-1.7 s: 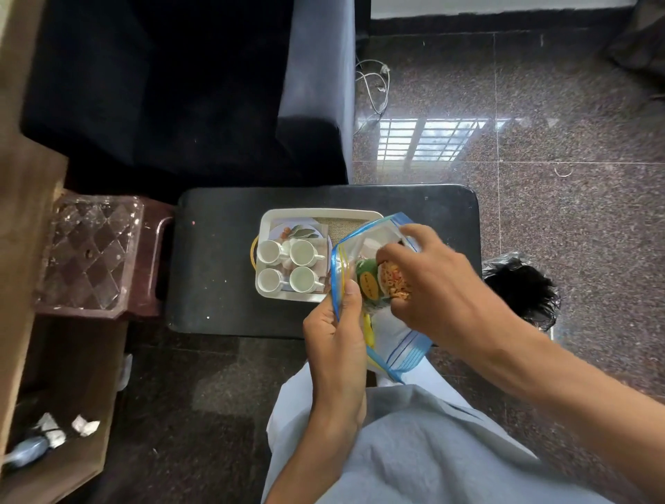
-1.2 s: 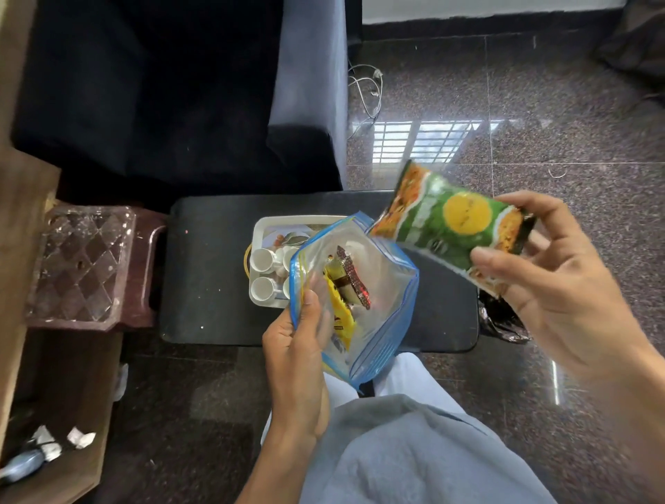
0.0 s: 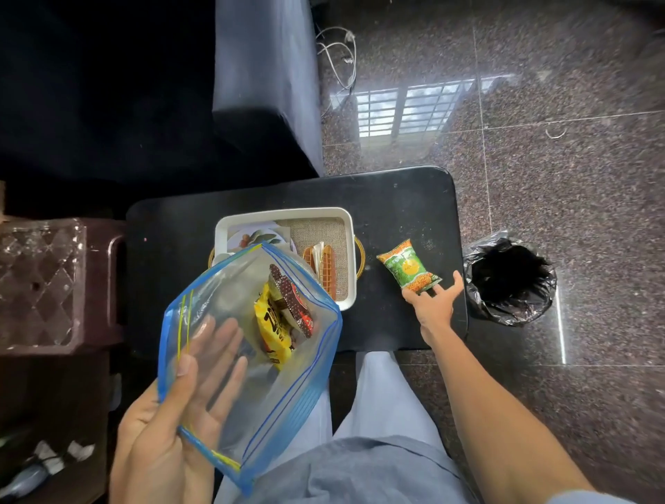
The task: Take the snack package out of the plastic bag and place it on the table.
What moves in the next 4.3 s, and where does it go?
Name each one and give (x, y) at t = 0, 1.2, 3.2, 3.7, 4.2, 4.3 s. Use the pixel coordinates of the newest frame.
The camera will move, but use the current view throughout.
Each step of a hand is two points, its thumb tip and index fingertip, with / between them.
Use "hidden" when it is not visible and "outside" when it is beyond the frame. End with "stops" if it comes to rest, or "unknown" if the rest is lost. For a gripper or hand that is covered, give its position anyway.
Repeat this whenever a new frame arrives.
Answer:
clear zip bag with blue seal: (249, 358) (296, 371) (231, 362) (249, 344) (265, 328) (262, 327)
dark red mixture snack packet: (291, 301) hidden (406, 186) (398, 236) (389, 250) (389, 250)
yellow Zoff soya chunks packet: (272, 327) (250, 379) (254, 339) (273, 315) (290, 295) (286, 296)
left hand: (177, 353)/(204, 328) (245, 331)/(271, 318) (172, 378)/(209, 346) unknown
right hand: (403, 295)/(454, 272) (325, 314)/(332, 312) (436, 170)/(439, 161) (408, 247)/(411, 240) (408, 271)/(418, 262) (413, 277)/(424, 264)

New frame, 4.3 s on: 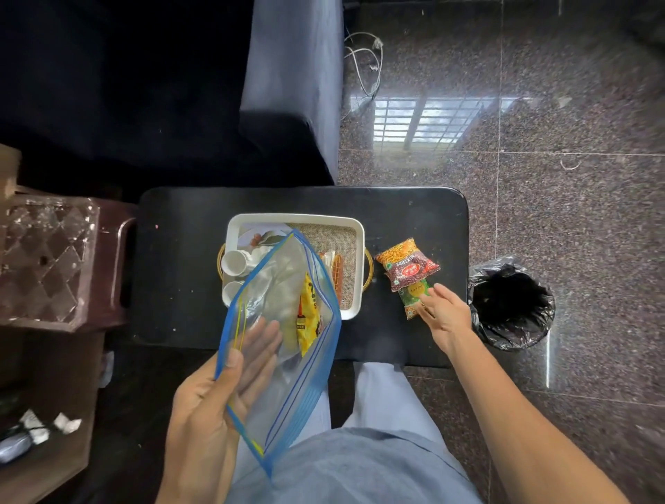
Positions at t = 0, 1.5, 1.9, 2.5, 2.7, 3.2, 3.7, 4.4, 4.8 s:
clear zip bag with blue seal: (281, 343) (201, 398) (203, 382) (232, 426) (239, 397) (233, 405) (261, 394) (303, 359) (384, 322)
yellow Zoff soya chunks packet: (306, 315) (264, 364) (222, 386) (124, 417) (283, 215) (408, 223) (394, 247) stops
left hand: (237, 355)/(266, 327) (173, 358)/(215, 363) (188, 347)/(229, 366) (236, 364)/(257, 355) (232, 373)/(268, 358) (216, 397)/(245, 366) (222, 407)/(251, 375) (291, 347)/(313, 322) (315, 341)/(316, 307)
right hand: (421, 299)/(432, 286) (253, 339)/(259, 341) (200, 377)/(191, 366) (124, 383)/(83, 388) (284, 159)/(287, 137) (435, 215)/(435, 219) (409, 251)/(416, 247) (321, 412)/(344, 294) (384, 314)/(395, 291)

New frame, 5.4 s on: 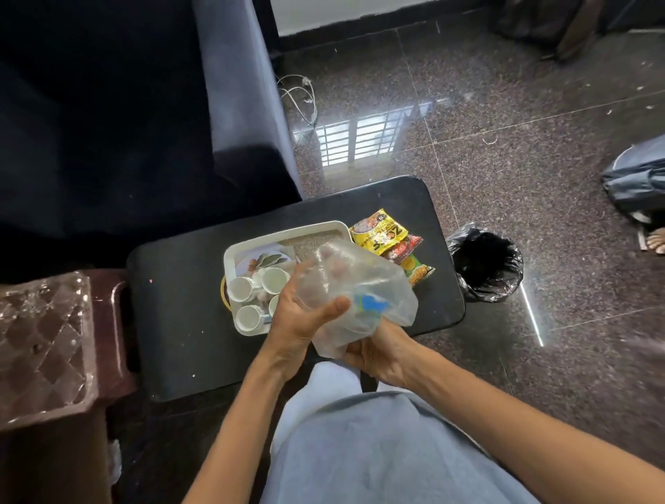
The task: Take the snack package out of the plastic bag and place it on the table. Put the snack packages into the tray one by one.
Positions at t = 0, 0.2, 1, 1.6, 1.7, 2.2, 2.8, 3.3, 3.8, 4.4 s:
clear zip bag with blue seal: (355, 293) (350, 306) (466, 269) (499, 258) (495, 257) (481, 258) (464, 259) stops
yellow Zoff soya chunks packet: (378, 232) (378, 232) (378, 232) (378, 232) (378, 232) (378, 232) (375, 233) (373, 223) (322, 219) (241, 240)
left hand: (351, 295)/(332, 253) (352, 315)/(342, 274) (472, 258)/(471, 256) (482, 249)/(480, 245) (472, 251)/(468, 248) (426, 248)/(432, 240) (370, 242)/(366, 234) (356, 230)/(354, 216) (308, 222)/(308, 215) (230, 241)/(229, 238)
right hand: (336, 306)/(326, 310) (323, 318)/(323, 322) (460, 277)/(460, 267) (499, 259)/(512, 260) (491, 261)/(505, 263) (465, 245)/(464, 239) (384, 233)/(391, 219) (375, 215)/(378, 197) (319, 213)/(331, 180) (255, 243)/(259, 237)

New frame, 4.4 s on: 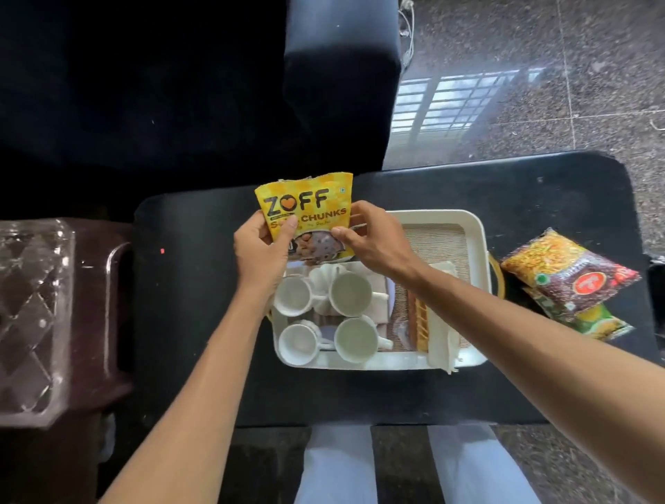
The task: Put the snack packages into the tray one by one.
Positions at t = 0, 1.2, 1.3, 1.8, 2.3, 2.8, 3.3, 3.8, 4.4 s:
green snack packet: (592, 320) (592, 320) (592, 320) (592, 320) (592, 320) (592, 320) (592, 320) (592, 320) (580, 305)
dark red mixture snack packet: (569, 273) (564, 269) (580, 276) (573, 265) (559, 225) (414, 203) (379, 216) stops
left hand: (293, 216)/(292, 211) (514, 240)/(526, 227) (546, 254)/(557, 238) (560, 251)/(561, 228) (541, 233)/(550, 205) (400, 209)/(400, 195) (358, 220)/(351, 209) (367, 213)/(368, 198) (578, 284)/(584, 268)
right hand: (332, 227)/(339, 217) (591, 268)/(612, 251) (606, 279)/(648, 264) (592, 259)/(626, 235) (592, 222)/(615, 159) (438, 224)/(457, 182) (387, 220)/(398, 204) (434, 227)/(448, 213) (592, 312)/(609, 288)

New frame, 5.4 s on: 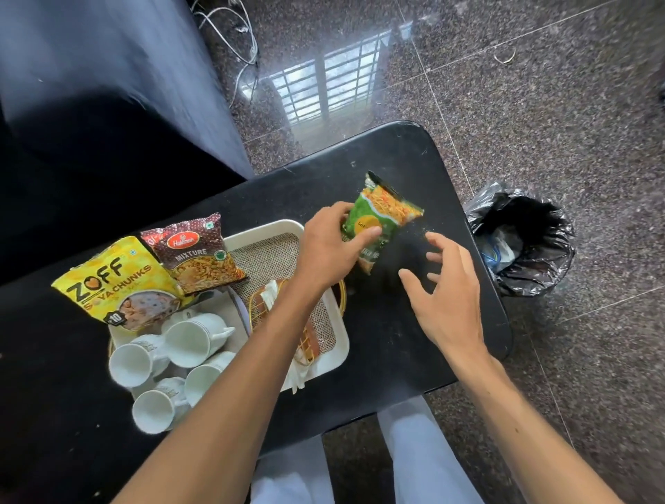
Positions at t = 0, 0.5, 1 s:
green snack packet: (376, 220) (270, 234) (246, 236)
left hand: (377, 227)/(360, 210) (269, 241)/(247, 232) (240, 243)/(244, 244)
right hand: (403, 270)/(427, 233) (290, 250)/(298, 220) (258, 248)/(272, 221)

